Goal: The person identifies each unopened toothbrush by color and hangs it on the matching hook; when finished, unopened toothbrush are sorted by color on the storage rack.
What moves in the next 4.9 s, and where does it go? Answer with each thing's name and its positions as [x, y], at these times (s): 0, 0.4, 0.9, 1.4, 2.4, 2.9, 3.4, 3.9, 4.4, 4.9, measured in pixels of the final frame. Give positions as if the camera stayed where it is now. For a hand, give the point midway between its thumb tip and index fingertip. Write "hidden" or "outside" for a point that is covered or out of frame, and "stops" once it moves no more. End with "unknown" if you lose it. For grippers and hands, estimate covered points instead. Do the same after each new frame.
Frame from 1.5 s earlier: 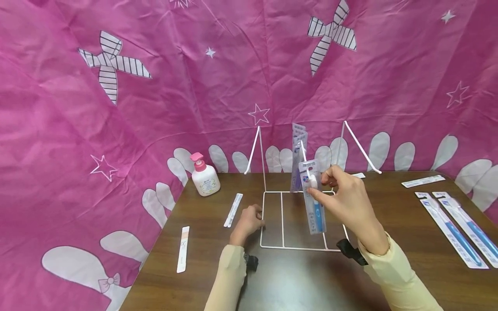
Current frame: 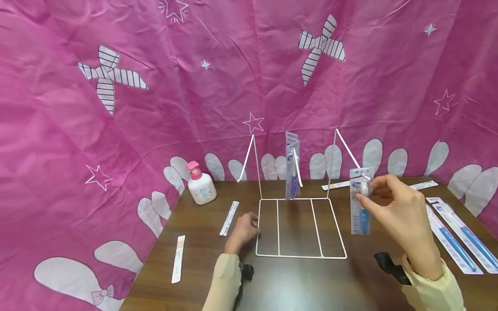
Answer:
blue toothbrush in package: [360, 201] [350, 183] [337, 163] [336, 158] stops
blue toothbrush in package: [451, 237] [451, 237] [451, 237] [451, 237] [451, 237] [451, 237] [431, 224] [428, 223] [419, 213] [400, 188]
right hand: [365, 192] [354, 174] [341, 151] [343, 149] [407, 189] [434, 213] [437, 216] [432, 212] [424, 198] [413, 175]

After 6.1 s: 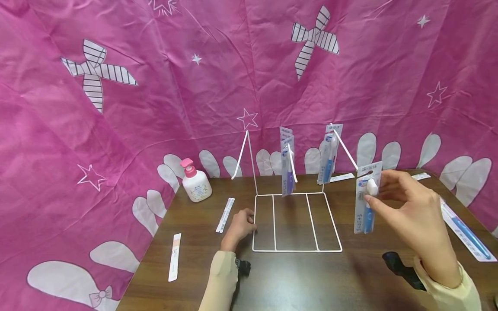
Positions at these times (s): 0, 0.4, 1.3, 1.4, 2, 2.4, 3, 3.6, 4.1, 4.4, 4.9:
blue toothbrush in package: [366, 198] [360, 198] [344, 174] [343, 171] [338, 162] [334, 159] stops
blue toothbrush in package: [461, 226] [461, 226] [461, 226] [461, 226] [461, 226] [461, 226] [461, 226] [461, 226] [461, 226] [456, 223] [454, 212]
right hand: [370, 189] [363, 188] [349, 163] [347, 160] [339, 149] [337, 146] [346, 160] [396, 185] [444, 200] [447, 202] [444, 189]

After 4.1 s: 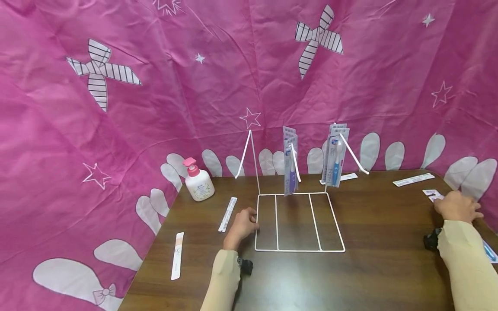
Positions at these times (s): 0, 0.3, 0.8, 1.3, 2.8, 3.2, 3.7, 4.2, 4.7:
blue toothbrush in package: [463, 225] [460, 224] [458, 212] [433, 190] [365, 183] [360, 181] [349, 179] [339, 174] hidden
right hand: [448, 200] [451, 203] [448, 190] [436, 173] [383, 194] [372, 192] [363, 186] [354, 175] unknown

